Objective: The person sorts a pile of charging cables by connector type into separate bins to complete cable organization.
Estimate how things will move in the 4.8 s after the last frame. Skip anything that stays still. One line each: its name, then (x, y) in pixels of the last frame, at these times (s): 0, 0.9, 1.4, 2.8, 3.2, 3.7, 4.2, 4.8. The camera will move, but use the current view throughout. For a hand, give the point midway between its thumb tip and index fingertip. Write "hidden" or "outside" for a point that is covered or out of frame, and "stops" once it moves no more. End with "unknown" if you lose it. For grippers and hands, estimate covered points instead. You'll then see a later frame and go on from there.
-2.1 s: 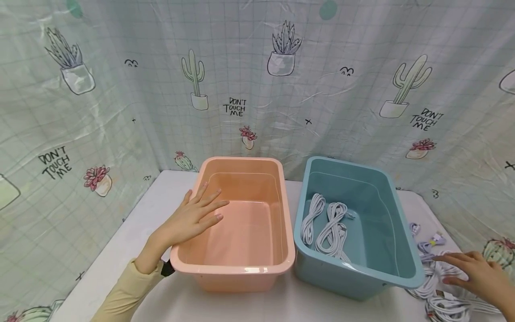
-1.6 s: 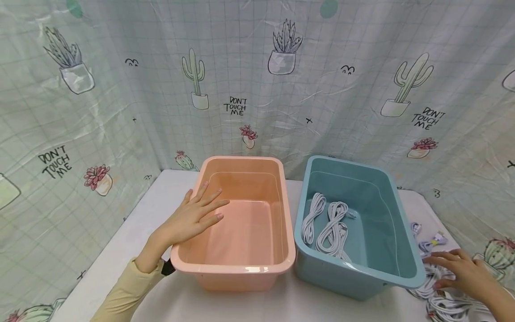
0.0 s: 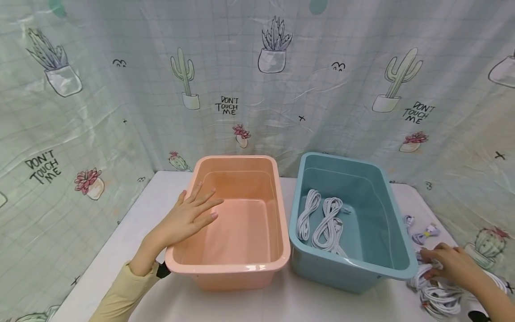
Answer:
coiled white charging cable: (426, 270) (438, 254) (448, 248) (431, 206) (408, 196) (379, 196) (352, 198) (323, 221)
right hand: (425, 273) (419, 257) (431, 244) (436, 206) (413, 196) (380, 194) (353, 201) (345, 196)

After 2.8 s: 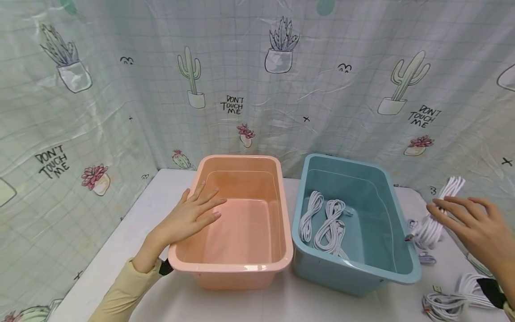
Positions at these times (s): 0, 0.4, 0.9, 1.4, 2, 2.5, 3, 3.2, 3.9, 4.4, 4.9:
coiled white charging cable: (437, 213) (414, 202) (384, 201) (357, 202) (327, 224) stops
right hand: (442, 213) (418, 202) (385, 200) (357, 206) (349, 200) (355, 204) (366, 205) (373, 206) (406, 216) (427, 232) (450, 254)

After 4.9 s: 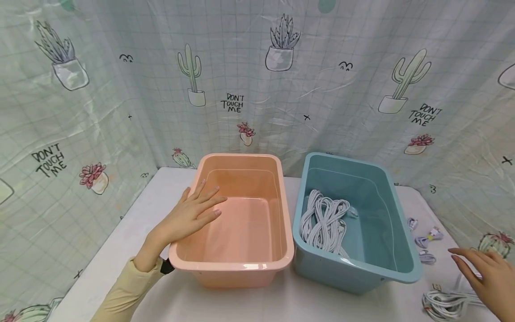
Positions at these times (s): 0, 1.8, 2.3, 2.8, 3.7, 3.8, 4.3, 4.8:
coiled white charging cable: (460, 298) hidden hidden (467, 293) (466, 271) (466, 268) (470, 240) (460, 211)

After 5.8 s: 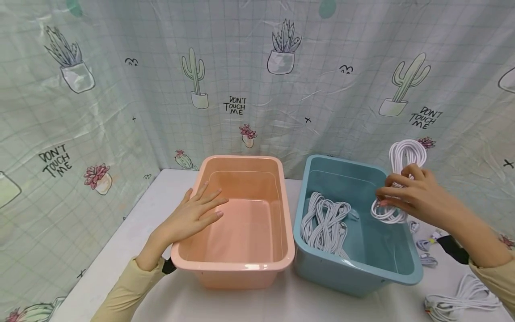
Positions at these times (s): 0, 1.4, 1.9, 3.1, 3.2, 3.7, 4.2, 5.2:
coiled white charging cable: (399, 182) (357, 201) (351, 213) (337, 228) stops
right hand: (380, 204) (347, 227) (345, 226) (361, 228) (363, 227) (381, 225) (400, 225) (433, 251)

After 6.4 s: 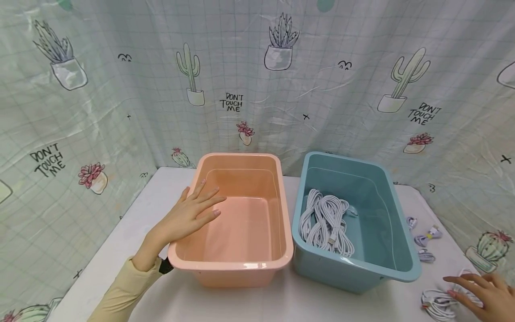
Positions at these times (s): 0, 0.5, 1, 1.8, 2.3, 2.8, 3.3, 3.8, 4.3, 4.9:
loosely coiled white charging cable: (459, 298) (459, 298) (461, 298) (461, 297) (463, 297) (461, 293) (460, 280) (455, 257) (455, 234) (447, 208)
right hand: (446, 288) (442, 300) (433, 300) (433, 299) (439, 301) (440, 294) (441, 281) (437, 263) (437, 244) (426, 215)

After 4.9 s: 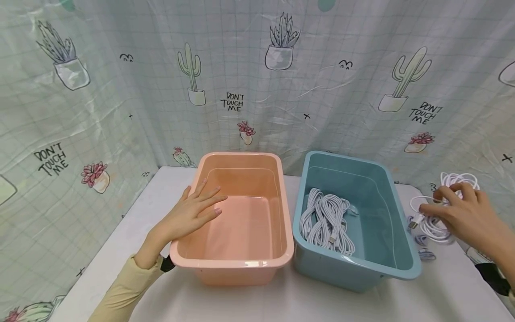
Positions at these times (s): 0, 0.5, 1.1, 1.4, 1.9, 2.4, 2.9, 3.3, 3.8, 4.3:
loosely coiled white charging cable: (447, 207) (417, 194) (384, 189) (374, 191) (360, 197) (354, 200) (332, 219) stops
right hand: (426, 214) (404, 207) (371, 204) (363, 207) (349, 214) (344, 216) (347, 214) (348, 215) (362, 206) (381, 199)

